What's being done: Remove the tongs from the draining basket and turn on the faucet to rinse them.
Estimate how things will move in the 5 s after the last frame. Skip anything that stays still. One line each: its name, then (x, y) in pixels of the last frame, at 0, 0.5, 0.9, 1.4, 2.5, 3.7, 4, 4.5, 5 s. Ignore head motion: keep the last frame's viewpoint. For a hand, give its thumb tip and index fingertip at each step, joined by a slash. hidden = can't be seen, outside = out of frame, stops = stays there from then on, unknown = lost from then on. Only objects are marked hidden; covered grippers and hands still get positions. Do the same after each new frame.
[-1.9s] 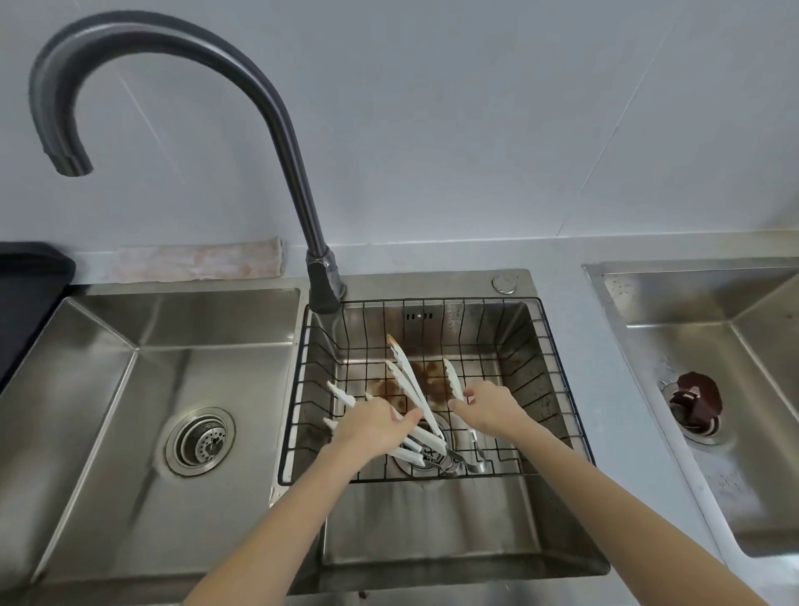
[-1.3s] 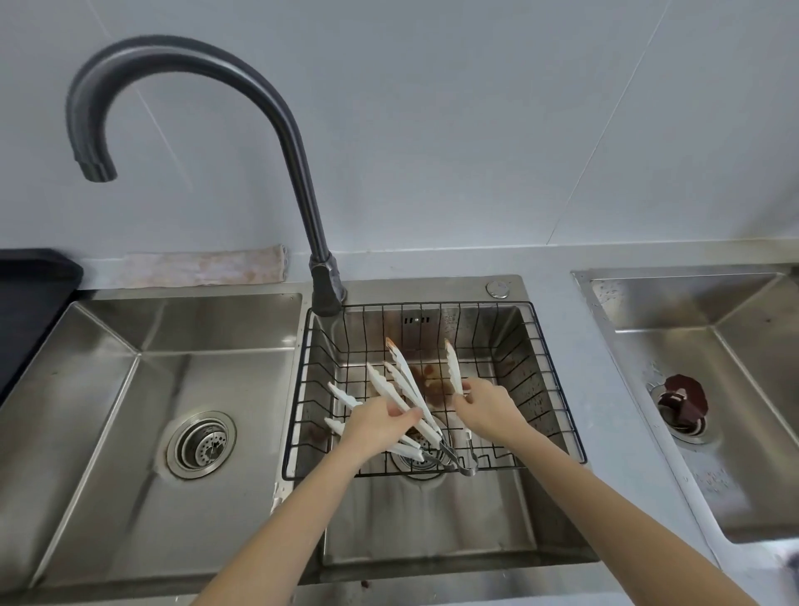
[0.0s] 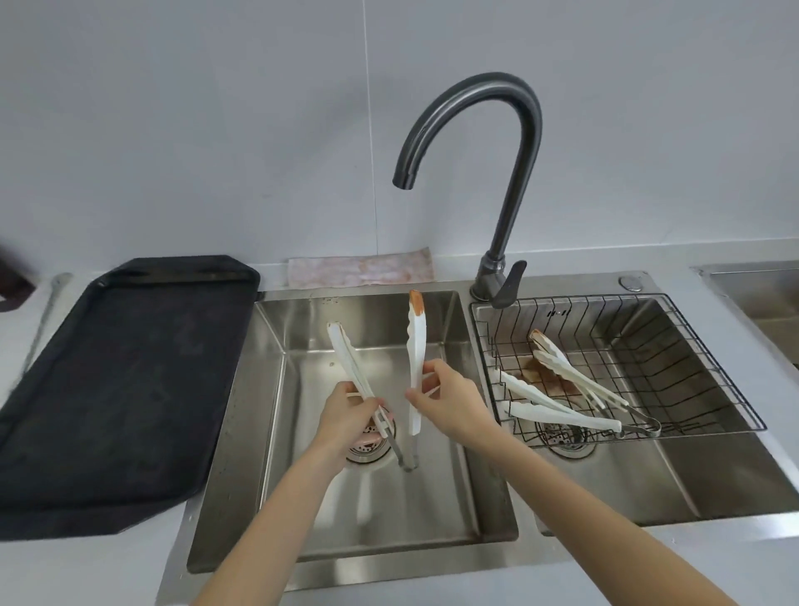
white tongs with metal hinge: (390, 381) (389, 360) (391, 348) (387, 356) (373, 364) (364, 346) (377, 345) (405, 346) (428, 318)
left hand: (375, 403)/(371, 389) (370, 371)/(370, 357) (373, 355)/(373, 343) (366, 364)/(375, 354) (356, 376)/(365, 376) (361, 348)/(351, 336) (380, 352)/(372, 340) (388, 345)/(387, 331) (405, 306)/(411, 307)
right hand: (404, 384)/(412, 368) (411, 349)/(423, 335) (501, 266)/(528, 252) (510, 268)/(510, 280) (402, 305)/(384, 313) (394, 308)/(384, 313) (398, 300)/(381, 316) (432, 278)/(423, 287) (432, 235)/(440, 219)

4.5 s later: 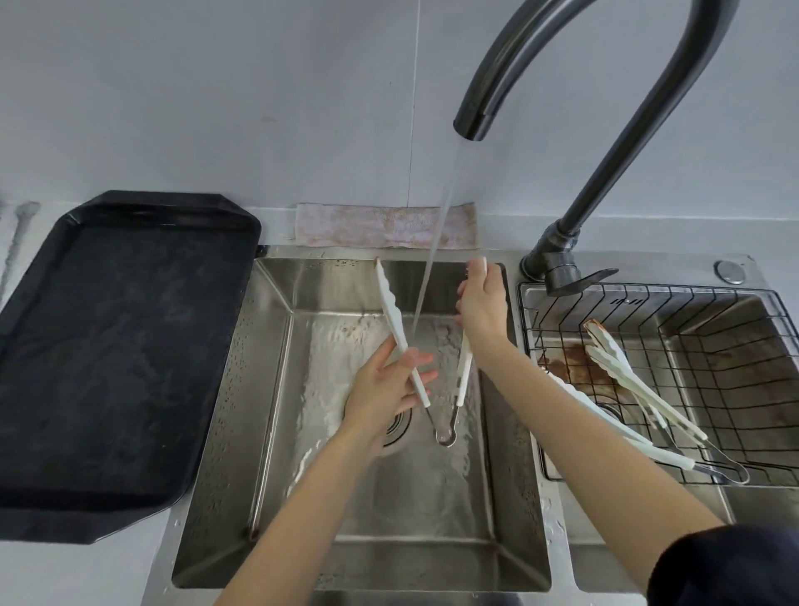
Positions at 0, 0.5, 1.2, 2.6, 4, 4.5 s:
white tongs with metal hinge: (437, 354) (474, 328) (459, 341) (445, 361) (409, 396) (408, 409)
left hand: (415, 345)/(415, 326) (440, 292)/(447, 291) (441, 234)/(444, 239) (394, 264)/(410, 281) (386, 369)/(372, 350) (385, 387)/(383, 376)
right hand: (479, 256)/(464, 264) (495, 210)/(507, 182) (509, 276)/(488, 271) (462, 253)/(456, 238) (426, 358)/(439, 362) (429, 395)/(433, 384)

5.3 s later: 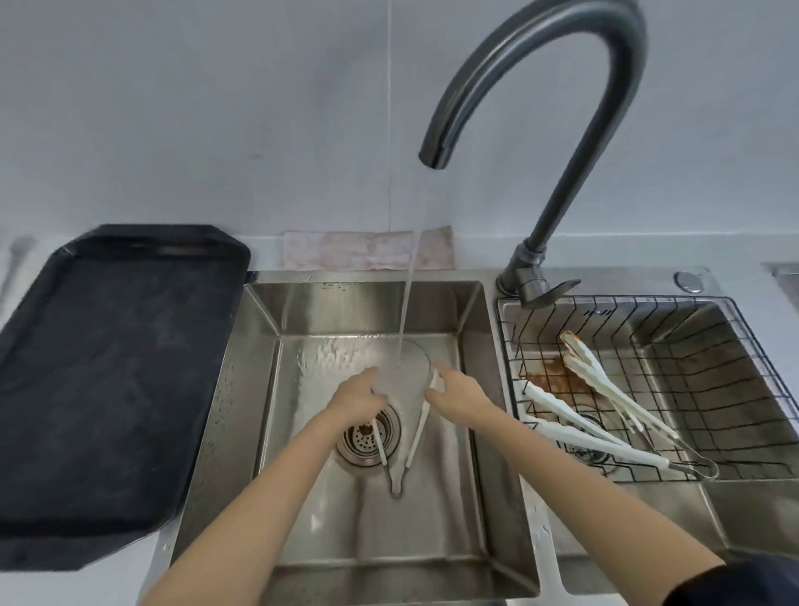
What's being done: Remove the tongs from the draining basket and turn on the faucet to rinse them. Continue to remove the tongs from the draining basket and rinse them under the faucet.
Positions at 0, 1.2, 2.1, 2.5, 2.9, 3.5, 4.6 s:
white tongs with metal hinge: (614, 422) (614, 422) (625, 417) (633, 404) (517, 393) (404, 385) (359, 359)
left hand: (386, 394)/(379, 369) (598, 415)/(588, 374) (611, 434)/(603, 424) (602, 412)/(592, 395) (492, 408)/(475, 374) (372, 391)/(371, 370) (327, 355)/(309, 329)
right hand: (426, 386)/(434, 355) (638, 395)/(627, 368) (649, 392)/(637, 384) (650, 380)/(642, 366) (542, 391)/(544, 371) (426, 369)/(442, 347) (391, 290)/(387, 306)

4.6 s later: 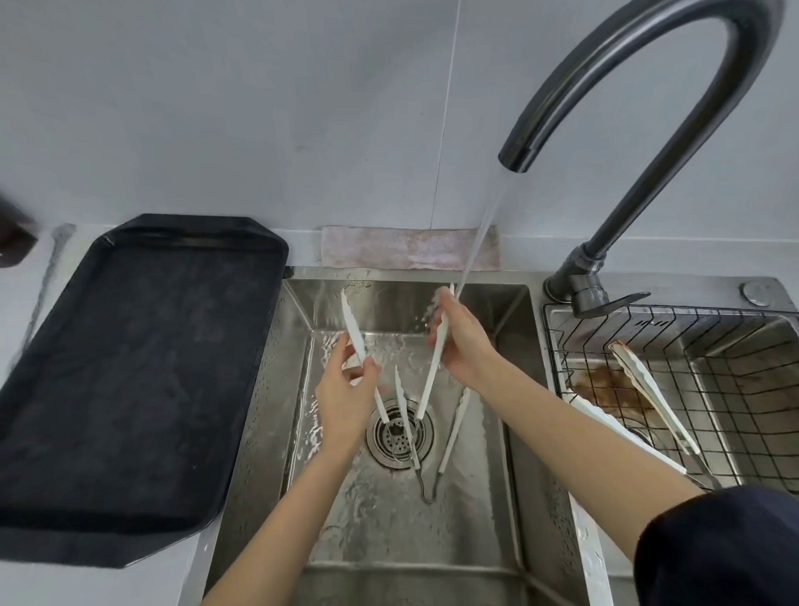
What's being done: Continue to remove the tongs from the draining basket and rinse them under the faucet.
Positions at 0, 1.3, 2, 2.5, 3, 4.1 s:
white tongs with metal hinge: (402, 362) (440, 375) (505, 350) (493, 374) (485, 370) (439, 347)
left hand: (370, 358)/(350, 329) (413, 363)/(412, 343) (460, 330)/(469, 325) (454, 293)/(468, 299) (458, 289)/(476, 286) (409, 340)/(406, 327)
right hand: (437, 291)/(432, 308) (447, 324)/(457, 314) (519, 276)/(504, 294) (522, 331)/(487, 332) (499, 348)/(477, 365) (450, 299)/(445, 292)

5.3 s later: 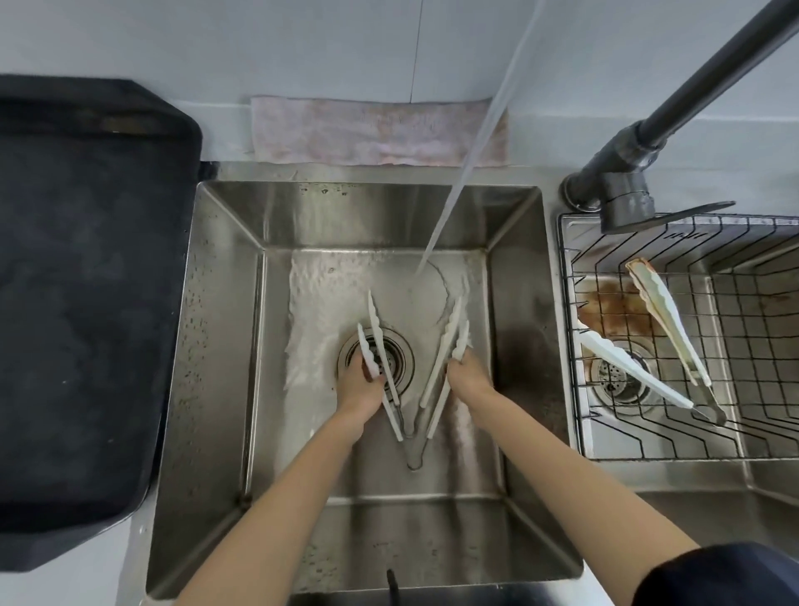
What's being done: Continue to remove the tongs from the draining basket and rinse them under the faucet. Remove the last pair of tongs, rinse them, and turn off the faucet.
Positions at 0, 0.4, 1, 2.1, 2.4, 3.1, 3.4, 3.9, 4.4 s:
white tongs with metal hinge: (654, 350) (654, 350) (654, 350) (651, 349) (641, 349) (677, 336) (697, 323) (559, 346) (461, 331)
left hand: (383, 375)/(374, 346) (378, 369)/(364, 341) (428, 346)/(419, 299) (650, 361)/(646, 334) (634, 364)/(628, 345) (676, 348)/(666, 336) (690, 341)/(693, 302) (546, 364)/(520, 281) (423, 319)/(413, 290)
right hand: (449, 357)/(446, 350) (444, 356)/(454, 347) (491, 341)/(497, 293) (690, 337)/(685, 307) (682, 331)/(673, 311) (732, 333)/(728, 294) (759, 329)/(754, 290) (613, 355)/(615, 321) (492, 311)/(501, 293)

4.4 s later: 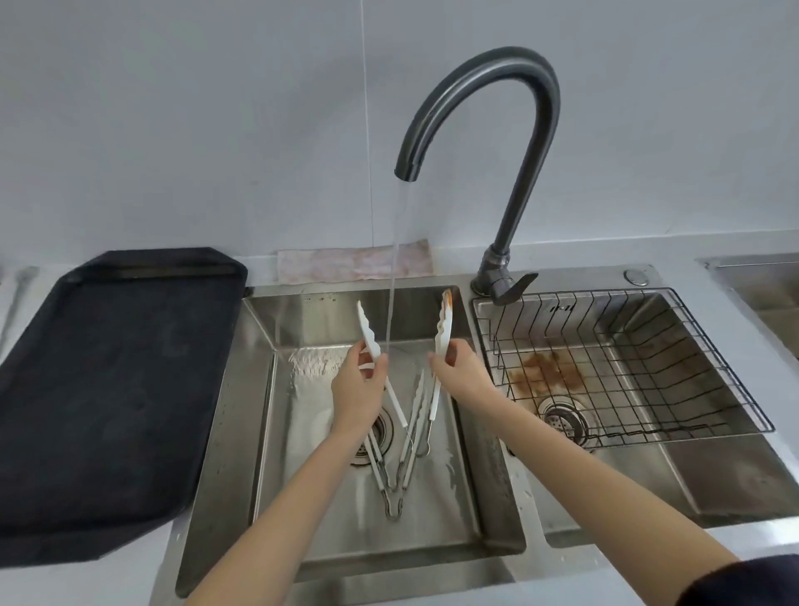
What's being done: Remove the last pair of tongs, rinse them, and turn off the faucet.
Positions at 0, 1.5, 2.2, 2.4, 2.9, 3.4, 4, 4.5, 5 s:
white tongs with metal hinge: (413, 371) (371, 368) (366, 358) (376, 348) (409, 360) (411, 347) (428, 327) (417, 336) (386, 318)
left hand: (382, 351)/(376, 339) (337, 356)/(350, 357) (337, 348)/(348, 347) (346, 336)/(344, 330) (393, 323)/(398, 316) (366, 314)/(388, 322) (396, 312)/(418, 315) (386, 307)/(391, 308) (362, 315)/(356, 300)
right hand: (426, 348)/(435, 343) (377, 289)/(375, 308) (376, 307)/(366, 317) (394, 300)/(378, 317) (423, 339)/(397, 350) (435, 297)/(430, 304) (425, 276)/(439, 271) (429, 309)/(433, 300) (394, 275)/(392, 277)

